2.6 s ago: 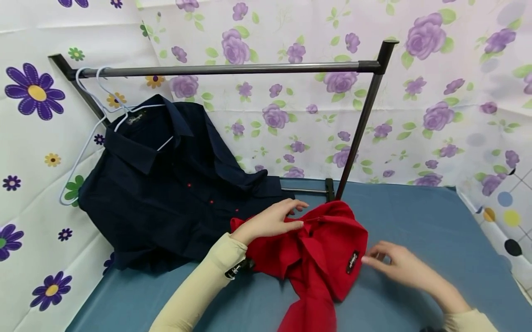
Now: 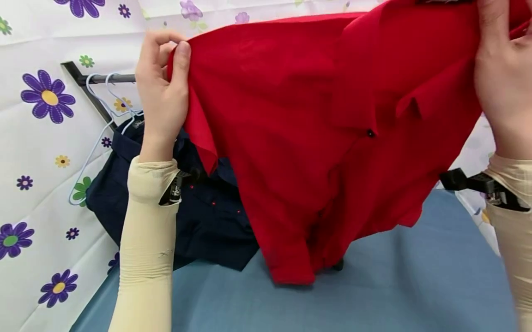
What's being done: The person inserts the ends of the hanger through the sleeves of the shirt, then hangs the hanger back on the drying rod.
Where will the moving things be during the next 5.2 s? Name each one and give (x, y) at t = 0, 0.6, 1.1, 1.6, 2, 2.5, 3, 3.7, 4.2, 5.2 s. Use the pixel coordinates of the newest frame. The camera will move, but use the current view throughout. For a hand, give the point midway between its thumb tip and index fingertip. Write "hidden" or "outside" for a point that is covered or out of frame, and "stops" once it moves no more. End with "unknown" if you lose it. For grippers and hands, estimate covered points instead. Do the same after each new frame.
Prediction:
red shirt: (332, 129) (293, 232) (292, 255) (293, 256) (301, 257) (298, 259) (298, 248) (300, 233) (302, 238) (305, 241)
left hand: (191, 51) (207, 179) (219, 228) (235, 213) (294, 217) (282, 228) (272, 201) (261, 174) (264, 185) (233, 165)
right hand: (462, 5) (343, 165) (325, 215) (329, 220) (332, 230) (334, 234) (339, 206) (343, 177) (340, 184) (340, 184)

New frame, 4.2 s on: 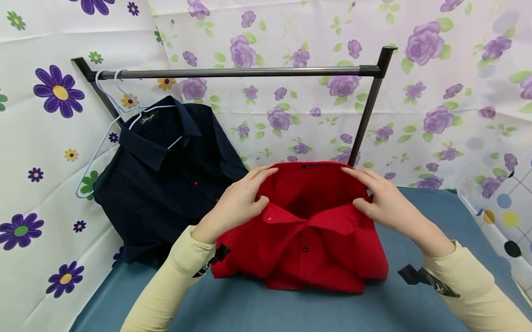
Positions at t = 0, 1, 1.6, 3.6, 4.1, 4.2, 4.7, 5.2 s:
light blue wire hanger: (116, 120) (116, 120) (117, 116) hidden (94, 136) (90, 141) (66, 160) (24, 155)
left hand: (268, 182) (238, 162) (117, 123) unknown

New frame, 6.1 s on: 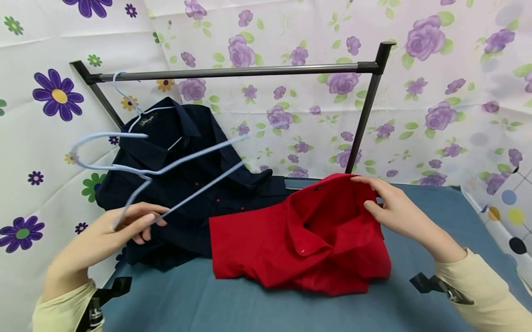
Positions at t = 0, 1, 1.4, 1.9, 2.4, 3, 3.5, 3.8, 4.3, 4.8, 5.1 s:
red shirt: (309, 240) (311, 240) (311, 240) (311, 239) (312, 238) (314, 236) (321, 233) (324, 229) (324, 230) (320, 234) (321, 234)
light blue wire hanger: (151, 174) (265, 189) (275, 185) (290, 182) (303, 179) (307, 179) (291, 177) (287, 176) (286, 178) (292, 179) (290, 179)
left hand: (160, 213) (233, 226) (245, 222) (259, 219) (272, 218) (278, 213) (275, 212) (272, 210) (270, 212) (276, 212) (275, 209)
right hand: (352, 189) (354, 187) (353, 188) (355, 186) (344, 185) (322, 192) (328, 190) (371, 163) (375, 167) (341, 175) (334, 175)

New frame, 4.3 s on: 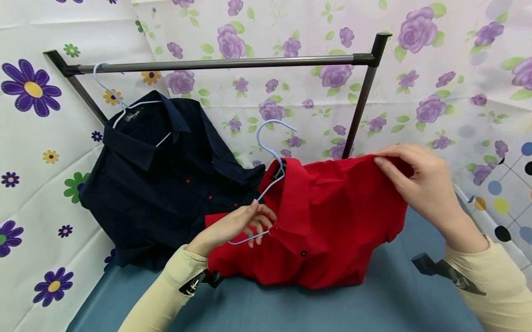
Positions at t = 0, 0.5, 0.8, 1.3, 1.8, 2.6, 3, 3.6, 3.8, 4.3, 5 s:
red shirt: (320, 226) (318, 230) (318, 231) (317, 229) (319, 235) (320, 242) stops
light blue wire hanger: (280, 174) (286, 175) (285, 175) (278, 170) (288, 179) (309, 184) (318, 186) (330, 184) (333, 182) (339, 180) (339, 182)
left hand: (265, 209) (271, 209) (270, 206) (264, 204) (268, 209) (279, 216) (284, 218) (254, 197) (240, 189) (258, 209) (283, 216)
right hand: (370, 161) (338, 171) (330, 171) (374, 164) (359, 179) (326, 189) (324, 195) (341, 196) stops

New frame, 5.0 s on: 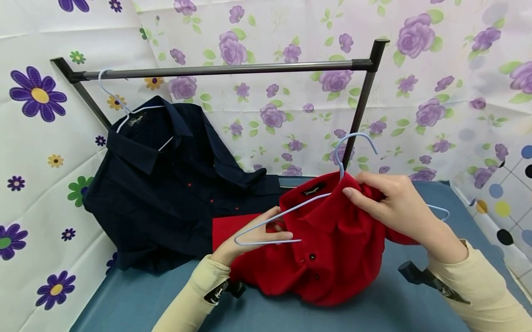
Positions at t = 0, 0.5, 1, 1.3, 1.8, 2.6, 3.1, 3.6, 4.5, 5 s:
light blue wire hanger: (339, 184) (345, 179) (356, 178) (355, 180) (355, 180) (366, 177) (368, 176) (369, 181) (371, 190) (373, 194)
left hand: (284, 219) (284, 228) (264, 220) (253, 217) (245, 209) (247, 209) (260, 209) (287, 214) (321, 233) (268, 196)
right hand: (343, 195) (348, 190) (359, 187) (357, 188) (356, 190) (366, 185) (365, 185) (364, 188) (367, 194) (370, 198)

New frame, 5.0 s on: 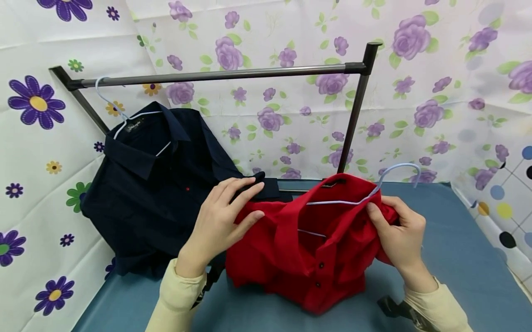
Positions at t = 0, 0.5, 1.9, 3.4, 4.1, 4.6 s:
red shirt: (312, 247) (310, 250) (310, 259) stops
light blue wire hanger: (368, 197) (365, 200) (336, 210) (291, 187) (298, 190) (306, 191)
left hand: (262, 200) (261, 216) (282, 233) (241, 214) (246, 214) (242, 209)
right hand: (365, 201) (362, 204) (336, 212) (415, 206) (387, 195) (365, 213)

